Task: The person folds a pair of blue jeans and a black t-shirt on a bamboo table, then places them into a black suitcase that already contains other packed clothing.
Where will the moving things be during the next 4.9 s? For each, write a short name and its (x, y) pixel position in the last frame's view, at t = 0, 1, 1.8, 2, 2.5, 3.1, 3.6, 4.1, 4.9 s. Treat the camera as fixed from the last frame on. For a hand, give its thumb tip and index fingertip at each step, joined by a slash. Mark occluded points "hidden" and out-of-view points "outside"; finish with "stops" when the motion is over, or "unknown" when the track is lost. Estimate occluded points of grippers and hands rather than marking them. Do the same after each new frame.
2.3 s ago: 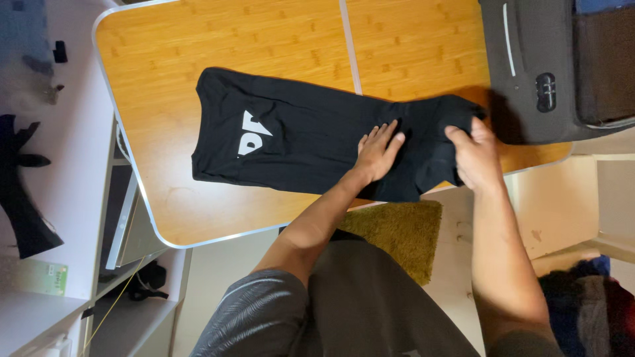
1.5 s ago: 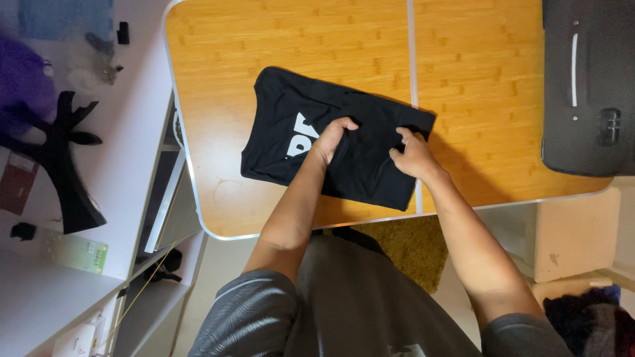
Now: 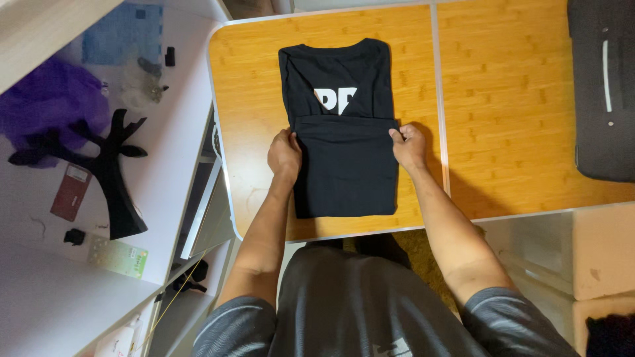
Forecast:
black t-shirt with white print: (340, 131) (341, 132) (340, 139) (341, 135) (344, 138) (347, 147) (353, 149) (358, 152) (361, 150)
left hand: (293, 134)/(290, 131) (317, 133)/(309, 126) (301, 148)/(293, 151) (296, 143)/(287, 141) (312, 189)/(302, 187) (327, 195)/(312, 180) (335, 183)/(315, 163) (346, 147)/(324, 123) (371, 234)/(361, 201)
right hand: (391, 130)/(396, 135) (378, 137)/(374, 130) (386, 148)/(391, 147) (391, 141)/(396, 141) (388, 186)/(402, 170) (380, 188)/(389, 166) (391, 180)/(403, 153) (374, 149)/(382, 120) (386, 239)/(380, 204)

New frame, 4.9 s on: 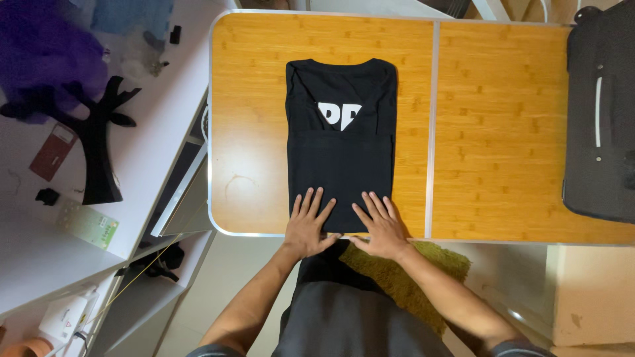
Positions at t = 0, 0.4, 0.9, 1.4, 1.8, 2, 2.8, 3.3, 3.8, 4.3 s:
black t-shirt with white print: (340, 147) (338, 151) (345, 173) (342, 164) (346, 142) (347, 144) (354, 138) (355, 136) (350, 139) (349, 137)
left hand: (337, 231)/(333, 197) (294, 233)/(306, 212) (297, 209)/(297, 216) (302, 160)/(297, 165) (301, 120)/(297, 127) (303, 121)/(297, 127) (309, 103)/(305, 107) (345, 127)/(344, 107) (313, 131)/(304, 108) (331, 185)/(338, 146)
right hand: (353, 239)/(353, 204) (377, 232)/(366, 211) (394, 219)/(387, 218) (380, 159)/(384, 161) (390, 125)/(392, 129) (391, 127)/(395, 126) (403, 122)/(408, 121) (355, 135)/(366, 115) (372, 147)/(387, 124) (354, 187)/(360, 151)

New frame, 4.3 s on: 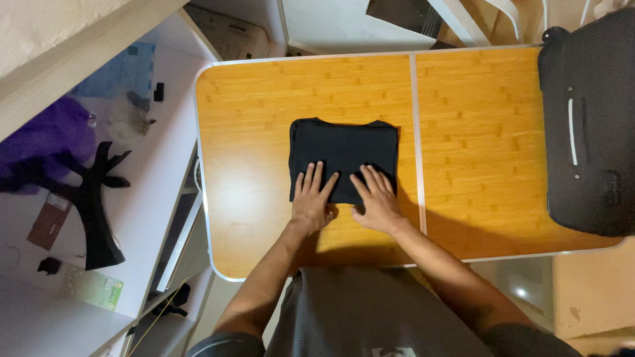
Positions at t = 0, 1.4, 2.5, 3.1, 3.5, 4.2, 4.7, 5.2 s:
black t-shirt with white print: (343, 162) (358, 197) (361, 183) (361, 186) (365, 188) (380, 202) (451, 240) (577, 262)
left hand: (331, 210)/(334, 172) (330, 215)/(329, 209) (321, 173)/(321, 172) (312, 174)/(302, 172) (363, 192)/(355, 165) (378, 205)/(359, 188) (446, 235)/(423, 221) (591, 216)/(576, 208)
right hand: (354, 210)/(356, 174) (401, 221)/(395, 213) (400, 166)/(400, 169) (401, 175)/(404, 156) (372, 192)/(377, 167) (381, 208)/(384, 202) (458, 252)/(456, 228) (604, 291)/(583, 252)

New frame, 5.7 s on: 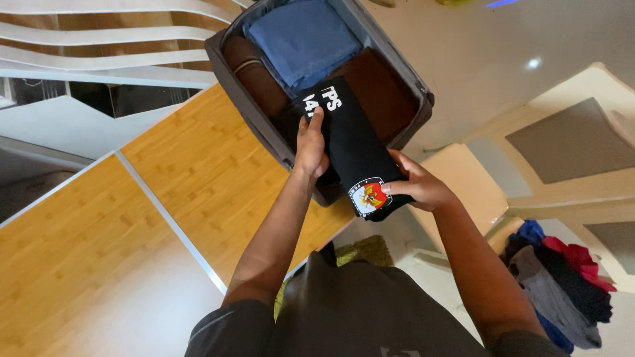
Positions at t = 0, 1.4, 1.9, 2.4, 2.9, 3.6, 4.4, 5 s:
black t-shirt with white print: (354, 149) (380, 64) (385, 65) (394, 56) (396, 63) (396, 50) (418, 45) (418, 45)
left hand: (317, 107)/(323, 103) (337, 54)/(337, 59) (321, 49)/(335, 62) (339, 62)/(332, 43) (335, 57)/(327, 39) (340, 49)/(324, 39) (366, 57)/(359, 39) (357, 97)/(329, 80)
right hand: (385, 189)/(379, 153) (412, 114)/(395, 59) (355, 72)/(350, 28) (361, 78)/(341, 40) (365, 83)/(351, 52) (365, 98)/(357, 61) (389, 124)/(378, 107) (404, 115)/(388, 103)

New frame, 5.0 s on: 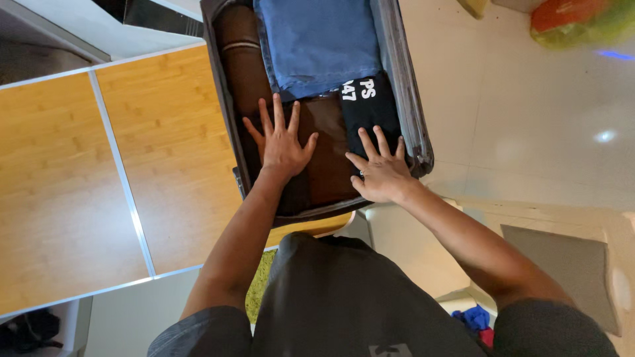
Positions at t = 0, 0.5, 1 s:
left hand: (316, 136)/(295, 103) (316, 192)/(303, 147) (318, 184)/(301, 142)
right hand: (354, 179)/(350, 155) (365, 182)/(358, 154) (362, 174)/(365, 157)

